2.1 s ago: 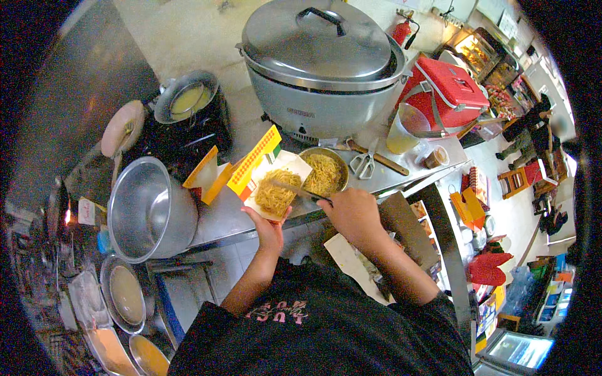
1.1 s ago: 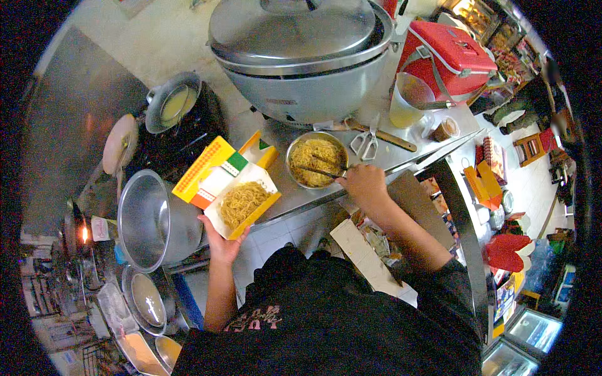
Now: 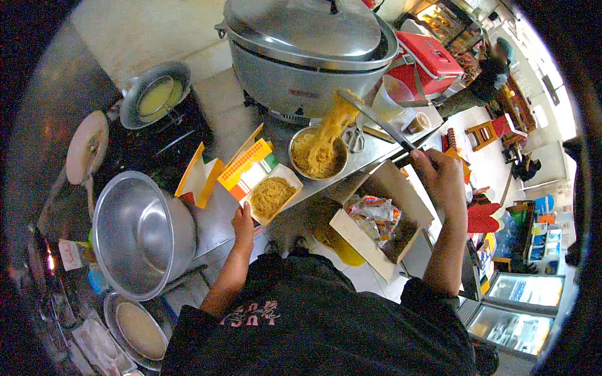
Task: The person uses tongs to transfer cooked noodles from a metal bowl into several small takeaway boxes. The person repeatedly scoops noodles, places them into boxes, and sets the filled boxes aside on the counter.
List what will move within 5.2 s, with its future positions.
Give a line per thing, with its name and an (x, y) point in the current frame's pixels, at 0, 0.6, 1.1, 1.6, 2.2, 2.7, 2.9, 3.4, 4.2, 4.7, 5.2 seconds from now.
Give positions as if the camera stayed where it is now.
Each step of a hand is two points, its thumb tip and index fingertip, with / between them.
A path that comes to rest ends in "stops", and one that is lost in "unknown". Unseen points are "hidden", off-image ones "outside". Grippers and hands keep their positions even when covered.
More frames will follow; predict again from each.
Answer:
metal tongs with black handle: (381, 123) (388, 115) (357, 156) (341, 159) (364, 137) (425, 72) (441, 51) (467, 38) hidden (366, 115) (302, 190)
cooked yellow noodles: (327, 136) (325, 133) (315, 154) (313, 154) (315, 145) (342, 96) (350, 79) (360, 64) (388, 35) (307, 115) (315, 157)
right hand: (418, 153)/(425, 166) (424, 149)/(433, 159) (378, 168)/(401, 160) (354, 167)/(375, 163) (394, 158)/(401, 175) (465, 120)/(468, 146) (485, 107)/(487, 135) (504, 96)/(500, 123) unknown

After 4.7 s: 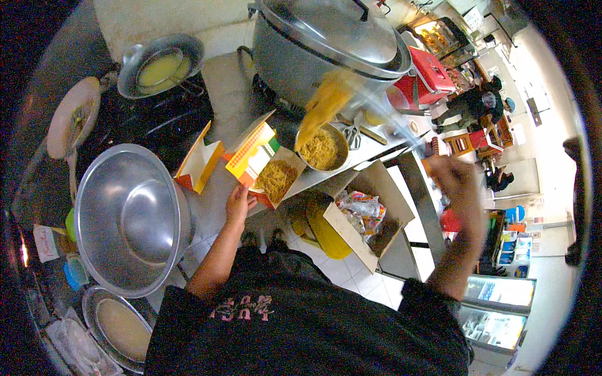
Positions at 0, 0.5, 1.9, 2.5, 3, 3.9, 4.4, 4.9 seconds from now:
metal tongs with black handle: (390, 118) (313, 179) (307, 210) (421, 226) (423, 234) (364, 162) (349, 149) (351, 150)
yellow takeaway box: (267, 169) (265, 170) (253, 188) (331, 162) (442, 62) (438, 69) stops
yellow takeaway box: (254, 129) (254, 129) (254, 129) (254, 129) (254, 129) (254, 129) (258, 145) (268, 184)
cooked yellow noodles: (322, 108) (315, 150) stops
left hand: (244, 184)/(247, 186) (250, 183)/(249, 189) (233, 198)/(237, 200) (302, 163)/(304, 167) (432, 59)/(416, 63) (239, 196)/(230, 194) (233, 167)/(223, 160) (237, 186)/(224, 174)
right hand: (430, 164)/(432, 174) (325, 197)/(344, 184) (334, 228)/(341, 232) (435, 235)/(408, 237) (426, 249)/(408, 251) (383, 172)/(384, 166) (364, 157)/(375, 154) (366, 154)/(378, 152)

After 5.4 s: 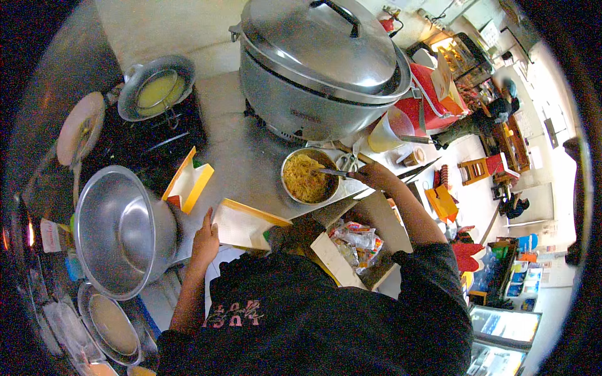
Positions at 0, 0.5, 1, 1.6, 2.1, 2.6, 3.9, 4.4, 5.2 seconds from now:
metal tongs with black handle: (336, 173) (347, 178) (327, 186) (347, 181) (403, 152) (438, 123) (521, 73) (533, 74) (338, 174)
yellow takeaway box: (246, 226) (240, 206) (234, 199) (239, 188) (240, 180) (253, 173) (265, 170) (297, 168) (299, 179)
cooked yellow noodles: (306, 177) (306, 177) (305, 177) (312, 173) (352, 137) (381, 106) (433, 54) (398, 61) (291, 196)
left hand: (217, 227)/(210, 209) (220, 215)/(200, 203) (212, 214)/(199, 193) (225, 206)/(207, 193) (228, 201)/(207, 189) (244, 194)/(221, 176) (256, 191)/(233, 174) (284, 187)/(261, 168) (281, 207)/(265, 178)
right hand: (348, 175)/(360, 178) (365, 191)/(381, 177) (337, 190)/(350, 192) (362, 198)/(366, 209) (423, 171)/(425, 192) (461, 148)/(464, 171) (532, 99)/(525, 112) (533, 104)/(531, 110) (368, 189)/(388, 159)

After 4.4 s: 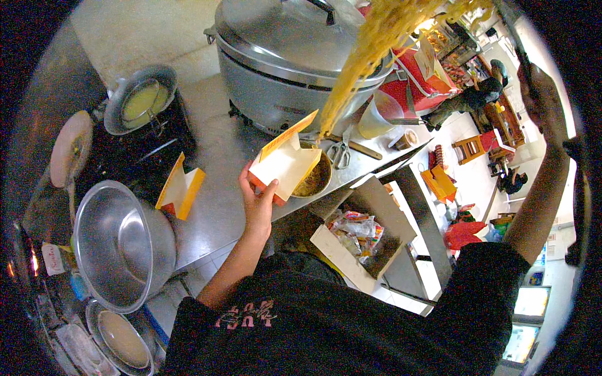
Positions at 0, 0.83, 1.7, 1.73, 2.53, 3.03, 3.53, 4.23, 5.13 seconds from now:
metal tongs with black handle: (517, 42) (322, 161) (326, 188) (323, 185) (320, 179) (363, 143) (427, 80) (508, 67) (294, 200)
yellow takeaway box: (285, 162) (288, 171) (276, 171) (276, 169) (221, 198) (231, 188) (251, 179) (273, 169) (251, 196)
cooked yellow noodles: (376, 42) (276, 192) (309, 178) (309, 178) (309, 178) (317, 153) (371, 86) (365, 56) (245, 210)
left hand: (275, 183)/(251, 167) (274, 203)/(255, 175) (268, 203)/(242, 179) (267, 203)/(241, 179) (214, 226)/(200, 212) (224, 214)/(215, 198) (227, 197)/(230, 184) (249, 193)/(248, 175) (222, 213)/(235, 195)
right hand: (520, 72)/(520, 79) (354, 173)/(371, 139) (347, 202)/(366, 182) (350, 203)/(369, 181) (333, 185)/(346, 188) (399, 166)/(405, 182) (474, 132)/(474, 150) (523, 94)/(518, 109) (350, 214)/(359, 176)

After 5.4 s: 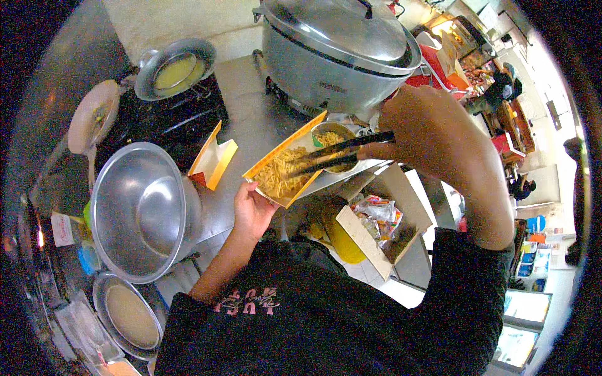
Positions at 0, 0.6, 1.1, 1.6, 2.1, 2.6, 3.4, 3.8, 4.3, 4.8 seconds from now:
metal tongs with black handle: (337, 154) (482, 207) (465, 239) (455, 236) (448, 220) (442, 218) (403, 183) (351, 148) (363, 162) (353, 150)
yellow takeaway box: (286, 165) (381, 164) (446, 62) (430, 56) (438, 53) (438, 53) (447, 54) stops
yellow takeaway box: (213, 157) (213, 157) (213, 157) (213, 157) (213, 157) (213, 157) (213, 157) (225, 159) (251, 167) (269, 162)
cooked yellow noodles: (284, 172) (333, 146) (333, 146) (333, 146) (333, 146) (333, 146) (333, 146) (333, 146) (333, 146) (328, 150)
left hand: (254, 181)/(266, 166) (344, 163)/(354, 161) (439, 65)/(425, 60) (428, 58)/(414, 56) (444, 68)/(425, 56) (443, 74)/(426, 51) (214, 179)/(193, 196) (205, 173)/(199, 177) (227, 179)/(214, 164) (249, 187)/(234, 169)
right hand: (376, 150)/(403, 136) (486, 232)/(466, 236) (470, 258)/(453, 263) (459, 254)/(445, 259) (454, 238)/(442, 244) (448, 238)/(436, 245) (420, 195)/(414, 206) (362, 154)/(373, 151) (378, 169)/(395, 164) (370, 147)/(388, 168)

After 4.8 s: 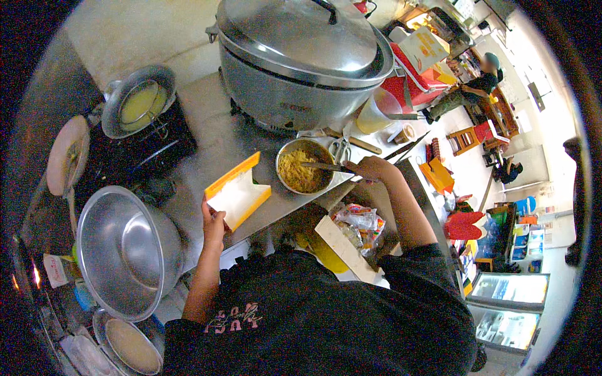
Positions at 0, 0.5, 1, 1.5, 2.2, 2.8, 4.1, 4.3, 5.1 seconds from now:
metal tongs with black handle: (326, 166) (309, 174) (308, 175) (348, 154) (387, 102) (417, 43) (324, 178) (326, 172) (320, 171)
yellow takeaway box: (238, 193) (258, 191) (255, 200) (229, 192) (248, 175) (273, 167) (280, 165) stops
cooked yellow noodles: (299, 170) (297, 168) (289, 169) (306, 159) (336, 119) (352, 60) (260, 167) (258, 163) (265, 163)
left hand: (224, 214)/(208, 197) (238, 209)/(221, 188) (228, 201)/(221, 197) (214, 212)/(211, 206) (229, 192)/(222, 186) (254, 179)/(243, 172) (237, 186)/(233, 169) (233, 181)/(231, 168) (244, 184)/(240, 167)
right hand: (343, 162)/(364, 180) (320, 189)/(336, 187) (326, 184)/(337, 192) (372, 172)/(381, 184) (425, 131)/(439, 148) (465, 90)/(463, 93) (341, 190)/(352, 182) (345, 189)/(353, 188) (333, 187)/(350, 172)

